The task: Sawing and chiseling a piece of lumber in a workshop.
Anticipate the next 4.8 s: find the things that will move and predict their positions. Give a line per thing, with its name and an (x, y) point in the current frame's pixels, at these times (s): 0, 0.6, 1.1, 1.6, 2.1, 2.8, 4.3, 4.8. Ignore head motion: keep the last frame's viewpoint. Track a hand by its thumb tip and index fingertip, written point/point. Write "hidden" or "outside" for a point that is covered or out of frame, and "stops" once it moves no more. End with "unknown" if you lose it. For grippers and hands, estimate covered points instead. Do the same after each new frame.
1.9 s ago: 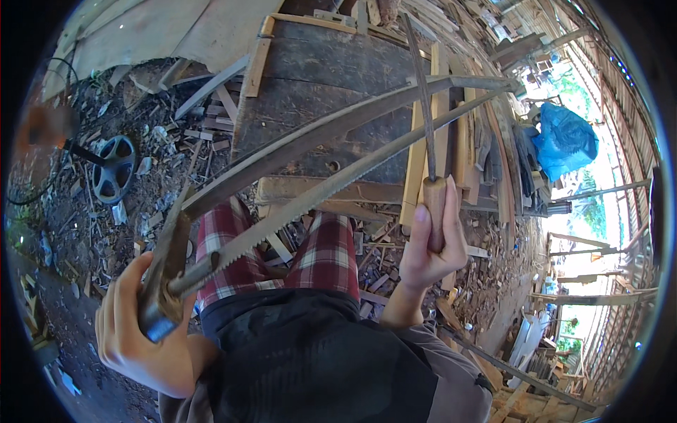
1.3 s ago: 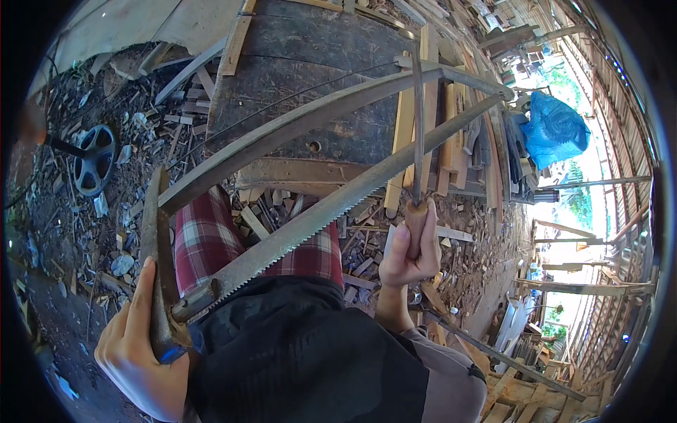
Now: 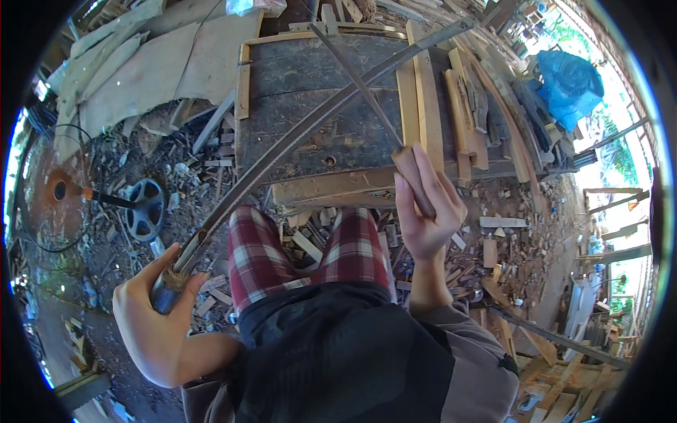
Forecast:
wooden frame bow saw: (307, 125) (303, 109) (286, 113) (283, 118) (278, 117) (278, 120) (273, 123) (278, 117)
metal file with wooden handle: (386, 127) (396, 167) (352, 70) (336, 66) (401, 131) (336, 54) (358, 93) (344, 62)
left hand: (196, 281)/(170, 252) (162, 235)/(128, 239) (150, 219)/(124, 221) (151, 222)/(126, 223) (145, 216)/(123, 209) (151, 220)/(132, 221) (151, 216)/(124, 216) (153, 219)/(130, 220)
right hand: (403, 176)/(420, 143) (422, 204)/(435, 175) (371, 110)/(381, 75) (352, 105)/(363, 67) (419, 175)/(435, 140) (353, 91)/(360, 55) (379, 145)/(390, 107) (362, 101)/(372, 66)

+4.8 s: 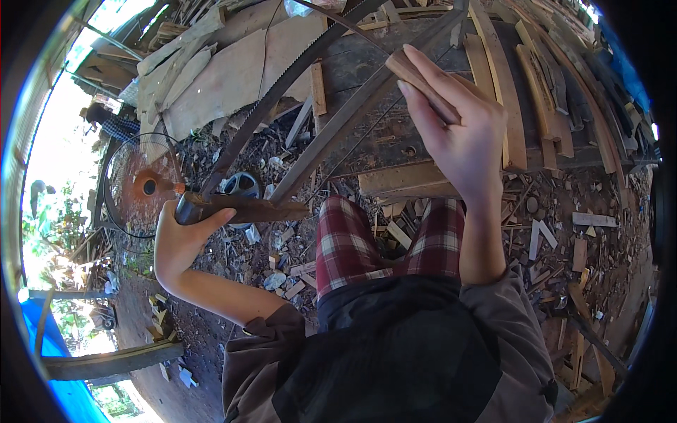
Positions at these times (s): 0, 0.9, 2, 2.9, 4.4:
metal file with wooden handle: (383, 52) (446, 88) (434, 118) (388, 71) (418, 73)
right hand: (413, 88)/(412, 51) (464, 137)/(474, 93) (464, 171)/(470, 127) (415, 119)/(415, 77) (445, 129)/(448, 85)

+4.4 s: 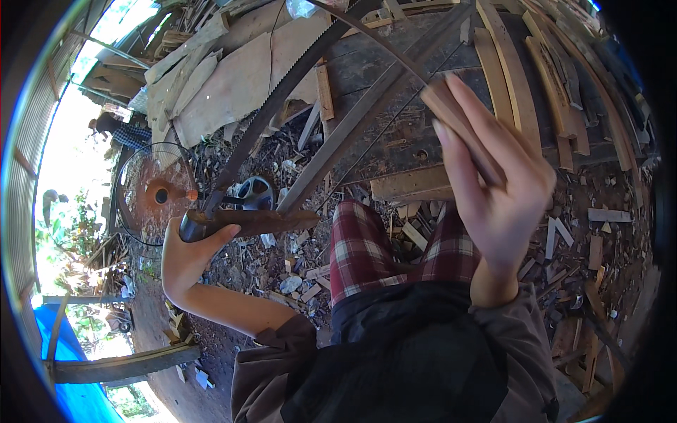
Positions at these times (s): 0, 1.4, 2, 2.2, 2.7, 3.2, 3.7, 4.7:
wooden frame bow saw: (351, 119) (352, 120) (352, 121) (348, 120) (376, 85) (367, 103) (362, 108) (349, 120)
metal file with wooden handle: (421, 77) (435, 73) (407, 69) (395, 67) (425, 112) (422, 76) (405, 58) (451, 67)
left hand: (233, 223)/(217, 223) (234, 232)/(211, 219) (233, 229)/(214, 230) (233, 227)/(213, 230) (226, 227)/(203, 211) (239, 241)/(212, 232) (240, 232)/(212, 224) (235, 222)/(209, 213)
right hand: (454, 138)/(455, 89) (476, 130)/(485, 82) (439, 119)/(436, 69) (433, 117)/(426, 68) (443, 180)/(460, 115) (460, 133)/(470, 72) (442, 97)/(441, 57) (480, 111)/(482, 66)

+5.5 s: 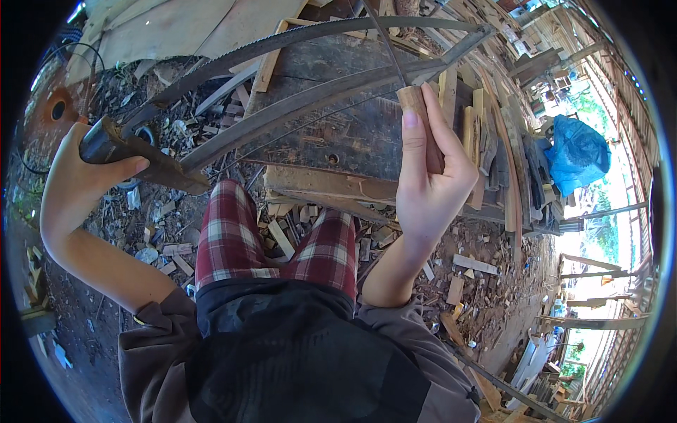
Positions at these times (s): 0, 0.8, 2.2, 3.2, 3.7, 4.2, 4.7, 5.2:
metal file with wooden handle: (404, 84) (406, 77) (395, 64) (405, 67) (444, 132) (415, 94) (419, 82) (422, 90)
right hand: (410, 114)/(427, 88) (412, 110)/(427, 85) (399, 95)/(417, 69) (409, 101)/(426, 77) (437, 174)/(453, 149) (422, 132)/(440, 107) (424, 117)/(441, 93) (428, 130)/(446, 106)

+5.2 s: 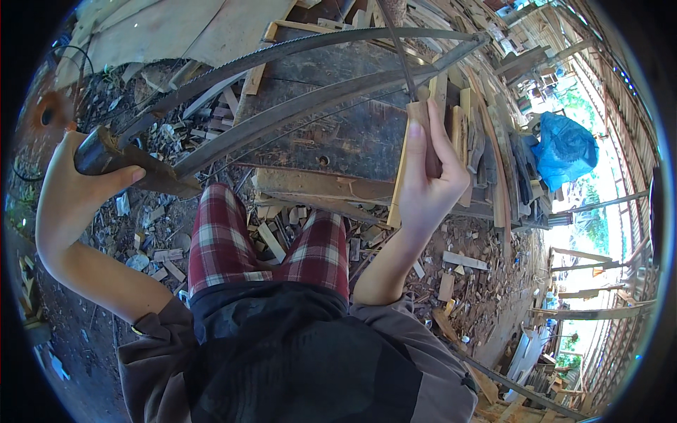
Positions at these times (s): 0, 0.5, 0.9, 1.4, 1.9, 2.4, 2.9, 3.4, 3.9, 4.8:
metal file with wooden handle: (413, 93) (416, 101) (419, 145) (417, 141) (391, 110) (390, 119) (386, 100) (381, 88) (385, 84) (404, 127)
left hand: (131, 172)/(106, 150) (132, 171)/(107, 147) (130, 169)/(104, 147) (129, 166)/(103, 145) (130, 153)/(98, 134) (129, 155)/(107, 150) (125, 157)/(94, 144) (133, 160)/(98, 144) (131, 165)/(103, 146) (133, 161)/(105, 138)
right hand: (419, 132)/(436, 108) (421, 142)/(439, 116) (421, 183)/(439, 158) (420, 180)/(440, 154) (390, 151)/(417, 123) (380, 165)/(412, 131) (381, 159)/(408, 124) (372, 146)/(401, 109) (381, 136)/(407, 101) (416, 175)/(429, 146)

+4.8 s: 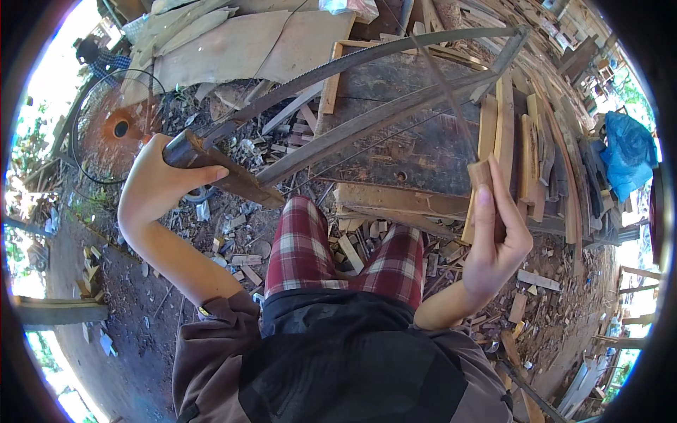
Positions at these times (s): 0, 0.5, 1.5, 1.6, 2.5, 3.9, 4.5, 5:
wooden frame bow saw: (362, 123) (366, 122) (367, 122) (366, 123) (365, 128) (389, 116) (357, 132) (364, 124)
metal file with wooden handle: (469, 143) (450, 110) (450, 106) (453, 121) (456, 122) (475, 102) (483, 98) (493, 143)
left hand: (220, 174)/(190, 154) (221, 174)/(189, 155) (221, 180)/(192, 161) (220, 178)/(190, 160) (224, 192)/(188, 173) (214, 190)/(189, 167) (215, 188)/(195, 166) (209, 171)/(184, 144)
right hand: (481, 189)/(492, 160) (457, 147)/(471, 119) (456, 147)/(470, 119) (460, 165)/(474, 136) (458, 167)/(478, 135) (477, 134)/(492, 108) (492, 125)/(500, 106) (495, 184)/(509, 161)

